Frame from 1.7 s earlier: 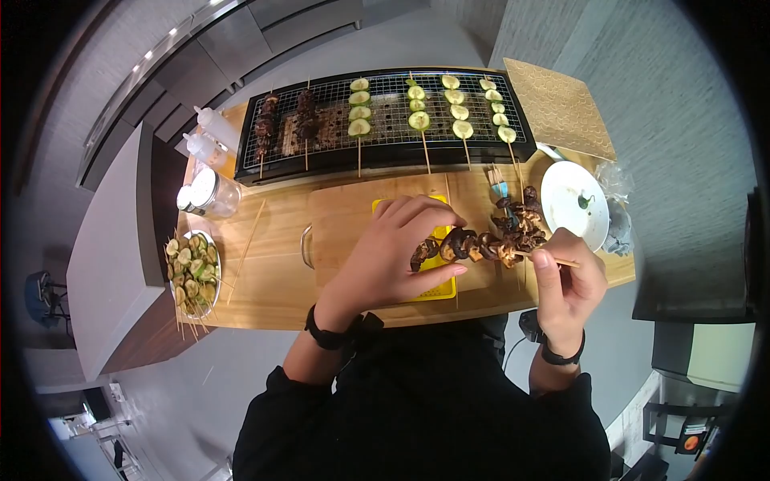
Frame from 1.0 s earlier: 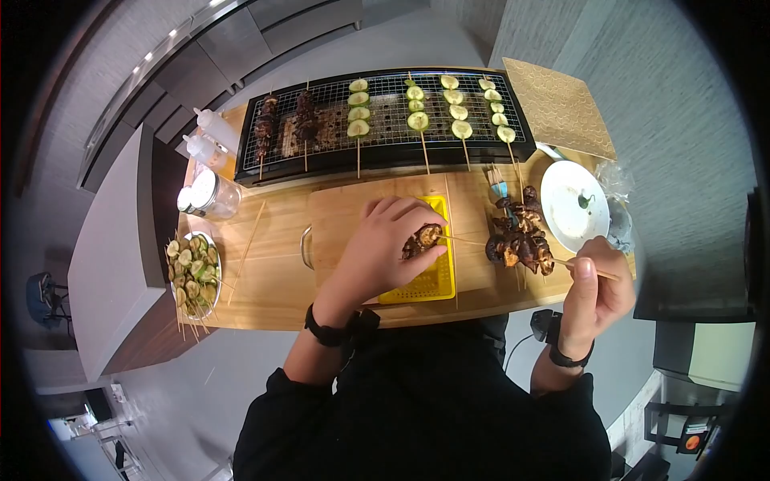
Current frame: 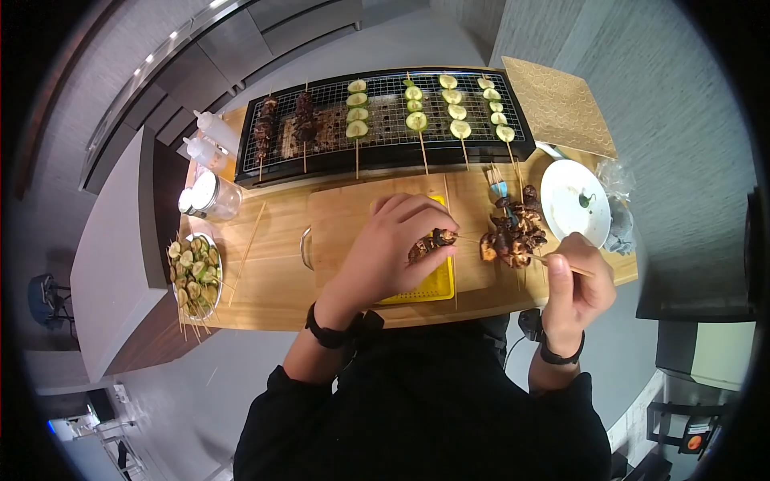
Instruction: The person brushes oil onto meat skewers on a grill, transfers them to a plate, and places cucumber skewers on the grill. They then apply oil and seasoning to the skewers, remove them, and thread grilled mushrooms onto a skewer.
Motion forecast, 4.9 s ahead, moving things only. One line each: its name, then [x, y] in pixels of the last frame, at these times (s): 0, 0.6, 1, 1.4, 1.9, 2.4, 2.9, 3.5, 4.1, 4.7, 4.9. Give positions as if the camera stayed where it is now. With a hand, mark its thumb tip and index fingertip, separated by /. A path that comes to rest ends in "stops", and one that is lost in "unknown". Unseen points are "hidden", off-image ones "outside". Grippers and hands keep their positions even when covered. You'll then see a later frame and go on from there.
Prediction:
mushroom skewer: [511, 251] [510, 252] [487, 253] [520, 255] [516, 257] [491, 258] [542, 255] [520, 224] hidden hidden hidden
mushroom skewer: [519, 219] [519, 219] [519, 219] [519, 219] [519, 219] [519, 219] [519, 219] [519, 219] [519, 219] [537, 227] [552, 227]
left hand: [449, 251]/[448, 231] [436, 246]/[435, 212] [466, 267]/[465, 235] [440, 250]/[434, 224] [435, 251]/[433, 212] [478, 278]/[483, 242] [437, 244]/[437, 219] [430, 237]/[430, 217] [435, 241]/[435, 219] stops
right hand: [546, 252]/[551, 262] [545, 253]/[552, 263] [513, 255]/[521, 260] [567, 258]/[568, 267] [561, 260]/[565, 267] [495, 258]/[505, 267] [617, 284]/[606, 287] [537, 253]/[538, 241] [524, 271]/[533, 275] [538, 270]/[543, 279] [554, 275]/[557, 290]

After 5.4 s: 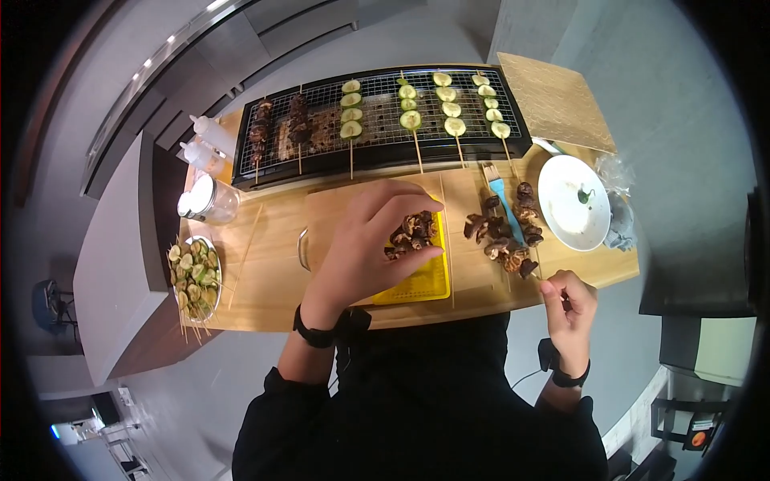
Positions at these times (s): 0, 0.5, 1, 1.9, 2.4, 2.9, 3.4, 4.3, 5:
mushroom skewer: [500, 244] [465, 257] [498, 253] [491, 256] [508, 262] [480, 258] [496, 257] [489, 251] [527, 257]
left hand: [432, 245]/[433, 208] [432, 265]/[438, 223] [430, 268]/[438, 228] [450, 265]/[452, 242] [431, 249]/[430, 217] [468, 288]/[479, 229] [459, 279]/[462, 242] [451, 275]/[450, 220] [447, 262]/[454, 234]
right hand: [542, 282]/[550, 296] [528, 270]/[537, 278] [560, 257]/[568, 267] [526, 255]/[536, 263] [556, 264]/[561, 269] [501, 256]/[511, 266] [529, 259]/[537, 267] [515, 253]/[526, 265] [584, 272]/[580, 288]

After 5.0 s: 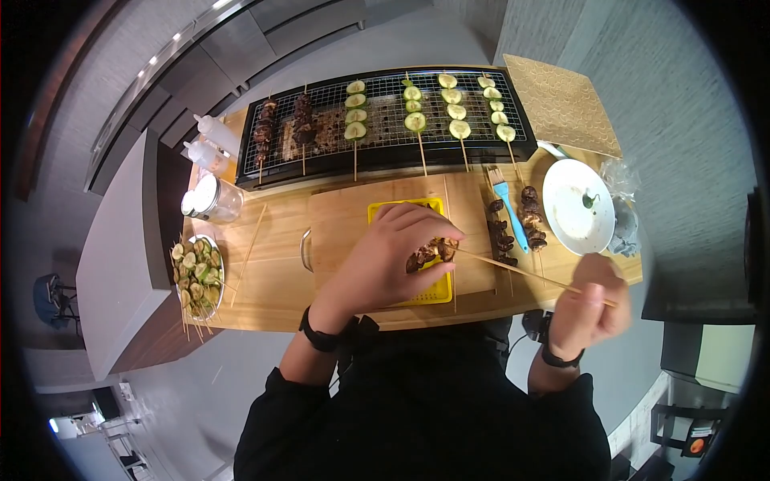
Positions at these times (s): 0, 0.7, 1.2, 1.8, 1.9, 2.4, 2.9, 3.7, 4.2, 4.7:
mushroom skewer: [527, 273] [550, 224] [506, 235] hidden hidden hidden hidden hidden hidden hidden
mushroom skewer: [500, 232] [500, 232] [500, 232] [500, 232] [505, 237] [520, 240] [470, 275] [492, 268] [519, 271] [507, 269]
left hand: [449, 267]/[457, 239] [418, 250]/[424, 223] [424, 253]/[429, 226] [429, 255]/[433, 230] [429, 257]/[433, 231] [430, 257]/[435, 231] [431, 266]/[431, 229] [429, 271]/[435, 238] [441, 271]/[443, 249] [451, 279]/[458, 224]
right hand: [587, 281]/[582, 297] [586, 249]/[582, 249] [520, 271]/[527, 271] [517, 283]/[526, 290] [515, 282]/[524, 287] [527, 297]/[530, 299] [515, 310]/[519, 314] [548, 273]/[553, 283] [566, 273]/[572, 284] [548, 268]/[556, 279]

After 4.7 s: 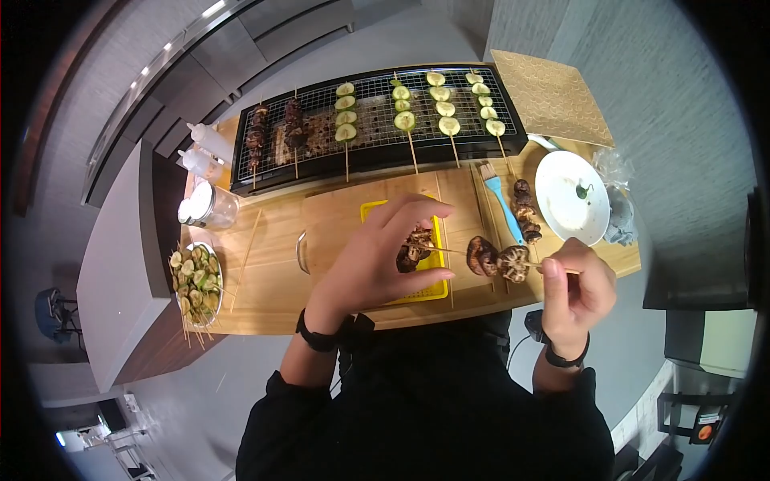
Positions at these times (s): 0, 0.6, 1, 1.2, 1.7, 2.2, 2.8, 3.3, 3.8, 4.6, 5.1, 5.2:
mushroom skewer: [496, 259] [509, 261] [530, 259] [506, 258] [499, 263] [538, 257] [483, 265] [558, 256] [550, 214] hidden hidden hidden
left hand: [445, 274]/[448, 218] [449, 263]/[450, 236] [427, 248]/[426, 220] [445, 260]/[442, 213] [467, 282]/[475, 243] [423, 248]/[420, 219] [478, 292]/[489, 246] [429, 255]/[429, 227] [417, 245]/[417, 222] [422, 250]/[422, 226] unknown
right hand: [540, 258]/[549, 268] [549, 265]/[558, 273] [592, 273]/[586, 279] [545, 259]/[554, 268] [530, 263]/[542, 267] [621, 272]/[608, 276] [493, 265]/[507, 269] [636, 267]/[617, 282] [589, 254]/[581, 249] [550, 258]/[555, 259] [538, 262]/[541, 262] [538, 267]/[541, 267]

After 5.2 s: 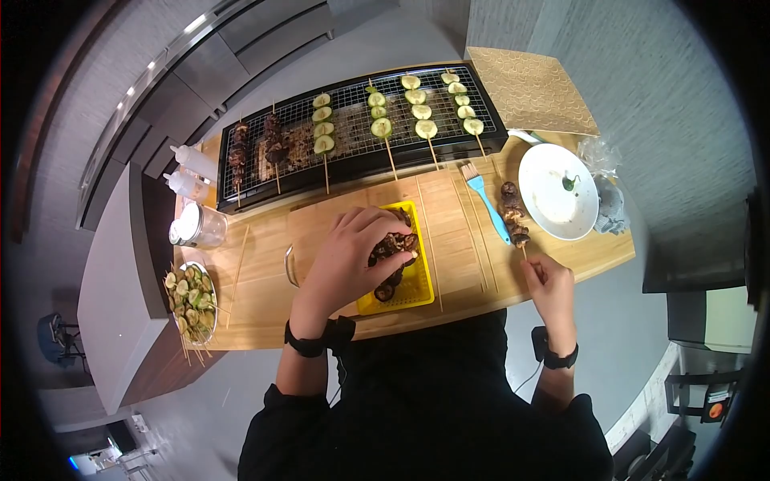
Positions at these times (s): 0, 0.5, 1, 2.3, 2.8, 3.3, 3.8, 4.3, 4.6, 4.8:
mushroom skewer: [514, 215] [504, 222] [435, 267] [436, 265] [476, 258] [447, 261] [451, 263] [497, 260] [519, 254] [498, 258]
left hand: [405, 256]/[404, 233] [405, 250]/[400, 222] [406, 270]/[399, 227] [412, 274]/[407, 233] [400, 257]/[393, 230] [419, 273]/[420, 231] [425, 275]/[426, 243] [410, 259]/[400, 232] [396, 252]/[388, 224] [391, 252]/[385, 222]
right hand: [527, 264]/[530, 264] [533, 279]/[533, 282] [510, 277]/[513, 280] [519, 265]/[527, 270] [581, 274]/[570, 273] [517, 263]/[522, 266] [523, 265]/[527, 269] [596, 270]/[582, 270] [612, 265]/[595, 269] [589, 261]/[576, 268]

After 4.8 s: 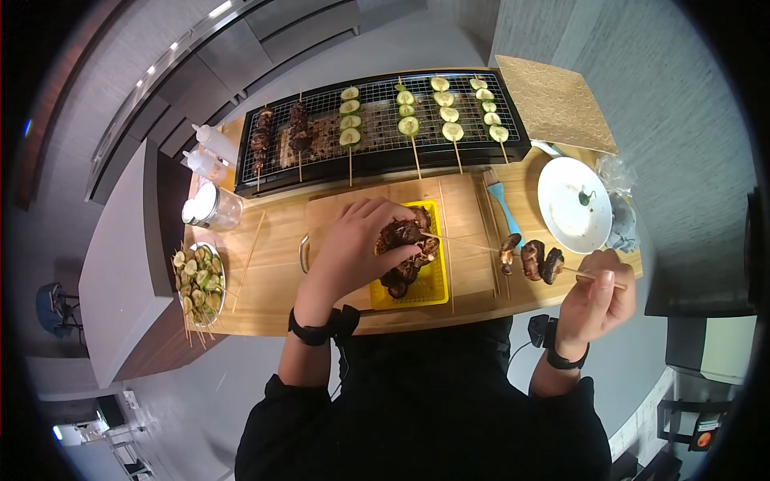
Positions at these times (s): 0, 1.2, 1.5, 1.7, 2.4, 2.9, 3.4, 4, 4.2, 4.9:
mushroom skewer: [529, 259] [511, 267] [499, 270] [508, 269] [546, 269] [500, 270] [515, 276] [543, 264] [527, 267] [488, 280]
left hand: [412, 249]/[409, 219] [457, 289]/[465, 241] [465, 294]/[476, 243] [462, 288]/[470, 244] [419, 272]/[430, 231] [466, 298]/[478, 244] [459, 284]/[464, 257] [422, 258]/[422, 228] [437, 267]/[437, 221] [478, 305]/[486, 261]
right hand: [605, 272]/[591, 278] [570, 275]/[567, 276] [553, 271]/[548, 278] [568, 268]/[561, 274] [630, 271]/[613, 281] [536, 266]/[540, 275] [564, 276]/[562, 283] [626, 274]/[609, 285] [590, 264]/[578, 281] [509, 276]/[516, 283]

